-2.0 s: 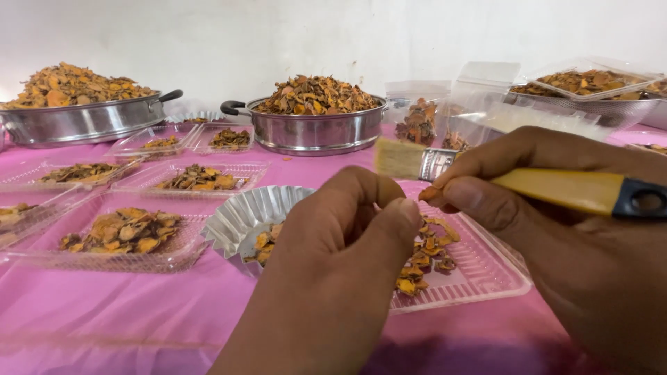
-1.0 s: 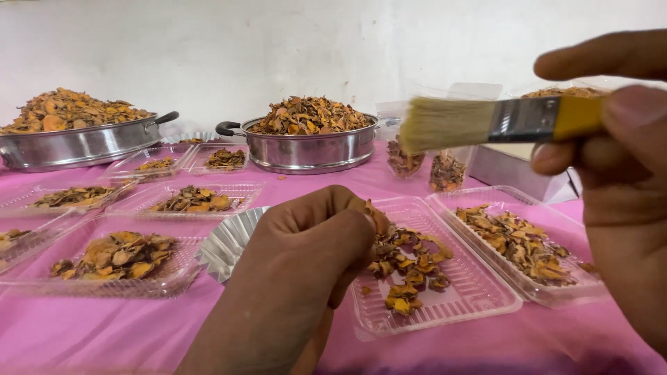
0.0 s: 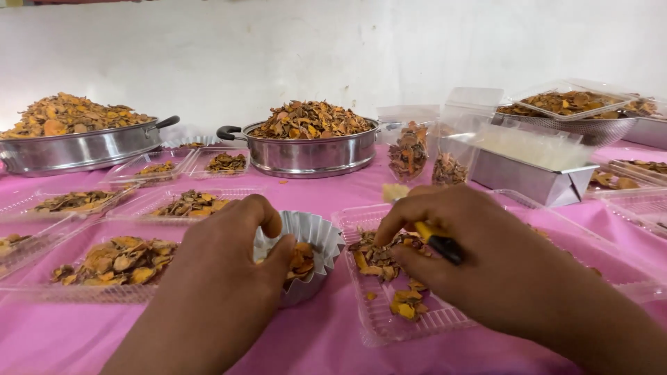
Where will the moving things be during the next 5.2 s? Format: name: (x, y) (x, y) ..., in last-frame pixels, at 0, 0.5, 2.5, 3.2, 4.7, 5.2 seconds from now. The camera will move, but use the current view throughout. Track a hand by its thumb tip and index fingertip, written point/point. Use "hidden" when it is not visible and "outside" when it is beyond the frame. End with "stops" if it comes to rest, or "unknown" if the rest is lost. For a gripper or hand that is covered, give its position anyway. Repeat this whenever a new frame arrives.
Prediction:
yellow-handled paintbrush: (422, 226) (420, 204) hidden (454, 214) (504, 252) (443, 211)
narrow dried turmeric slice: hidden hidden (396, 209) (399, 226) (361, 196) hidden
left hand: (290, 241)/(274, 248) (331, 229)/(329, 252) (401, 217)/(370, 244) (390, 229)/(364, 253) (370, 202)/(364, 230) (286, 236)/(274, 243)
right hand: (397, 252)/(380, 253) (369, 232)/(374, 249) unknown

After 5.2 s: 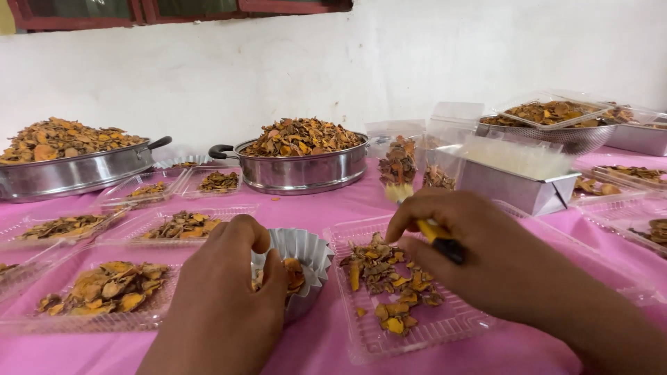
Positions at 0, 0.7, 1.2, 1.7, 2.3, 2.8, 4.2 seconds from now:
yellow-handled paintbrush: (427, 226) (401, 248) (452, 198) (453, 193) (454, 195) (446, 209) (467, 193)
rounded dried turmeric slice: hidden hidden (388, 223) (390, 213) (383, 211) (377, 209) (384, 206)
left hand: (276, 256)/(264, 264) (268, 262)/(262, 263) (380, 237)/(379, 258) (384, 222)/(390, 239) (379, 213)/(380, 241) (372, 210)/(364, 240) (392, 218)/(381, 246)
right hand: (402, 244)/(390, 252) (386, 277)/(389, 281) (394, 226)/(387, 228) (394, 216)/(387, 217) (388, 215)/(380, 213) (387, 239)/(389, 243) (392, 214)/(404, 230)

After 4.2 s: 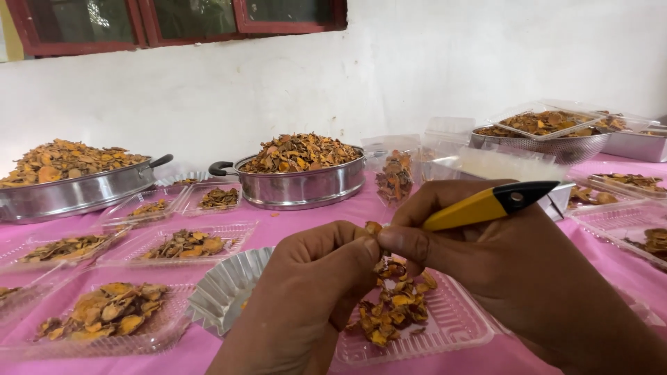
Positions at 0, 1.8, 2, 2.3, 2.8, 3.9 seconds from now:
yellow-handled paintbrush: (453, 216) hidden hidden (441, 262) (464, 251) (528, 215)
rounded dried turmeric slice: (373, 229) (348, 239) (352, 246) (362, 254) (380, 257) hidden
left hand: (381, 240)/(370, 269) (359, 254)/(328, 282) (360, 247)/(333, 283) (367, 256)/(340, 298) (372, 271)/(371, 296) (239, 265)/(230, 289)

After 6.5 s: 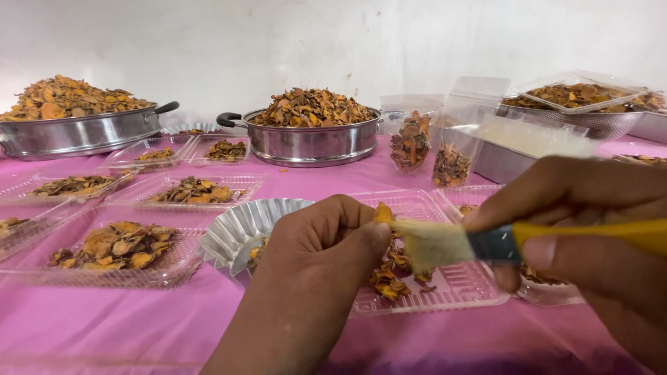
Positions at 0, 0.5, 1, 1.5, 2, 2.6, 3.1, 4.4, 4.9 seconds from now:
yellow-handled paintbrush: hidden hidden (554, 208) (499, 232) (524, 211) (522, 264) (543, 211) (428, 181) (488, 162)
flat yellow dried turmeric slice: (382, 215) (384, 224) (383, 219) (408, 213) (399, 221) (378, 218) (372, 226) hidden hidden
left hand: (384, 228)/(365, 262) (389, 232)/(362, 269) (383, 231)/(363, 267) (398, 229)/(383, 271) (390, 223)/(376, 262) (367, 223)/(377, 255) (361, 227)/(348, 265) (276, 210)/(286, 226) (408, 195)/(399, 235)

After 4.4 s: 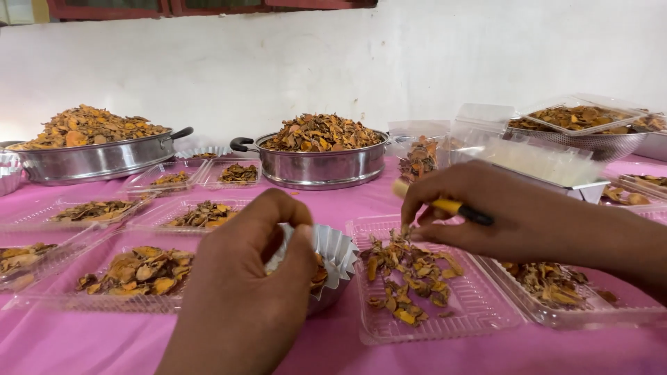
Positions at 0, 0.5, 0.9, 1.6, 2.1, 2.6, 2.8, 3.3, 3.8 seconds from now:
yellow-handled paintbrush: (443, 204) (499, 187) (504, 210) (540, 202) (531, 233) (571, 193) (544, 218) (539, 234) (572, 220)
brownish dried turmeric slice: hidden (424, 208) (421, 233) (418, 248) (414, 245) (409, 243) stops
left hand: (304, 233)/(313, 247) (426, 218)/(420, 255) (403, 219)/(398, 263) (409, 239)/(391, 263) (399, 234)/(385, 267) (402, 235)/(388, 264) (395, 235)/(385, 266) (395, 229)/(390, 261) (396, 232)/(387, 274)
right hand: (407, 238)/(405, 239) (425, 220)/(431, 217) (421, 247)/(425, 237) (495, 208)/(458, 175) (528, 236)/(486, 204) (572, 224)/(528, 187) (546, 249)/(500, 220) (535, 253)/(492, 206) (565, 206)/(530, 206)

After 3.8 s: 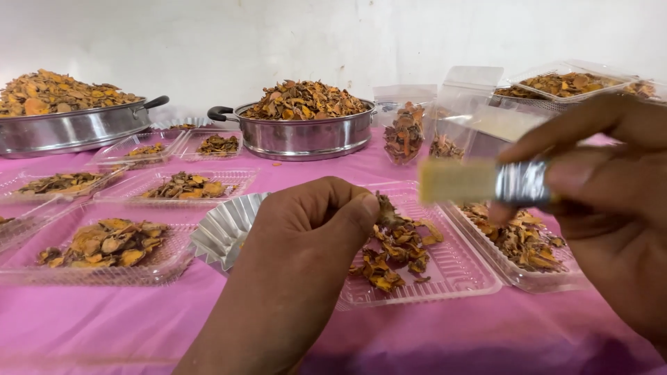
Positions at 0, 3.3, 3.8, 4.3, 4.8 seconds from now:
yellow-handled paintbrush: (563, 182) hidden hidden (526, 156) (460, 205)
brownish dried turmeric slice: (385, 211) hidden (378, 181) (299, 152) hidden
left hand: (374, 199)/(362, 244) (388, 193)/(358, 223) (383, 188)/(355, 223) (307, 176)/(301, 199) (307, 204)/(298, 195)

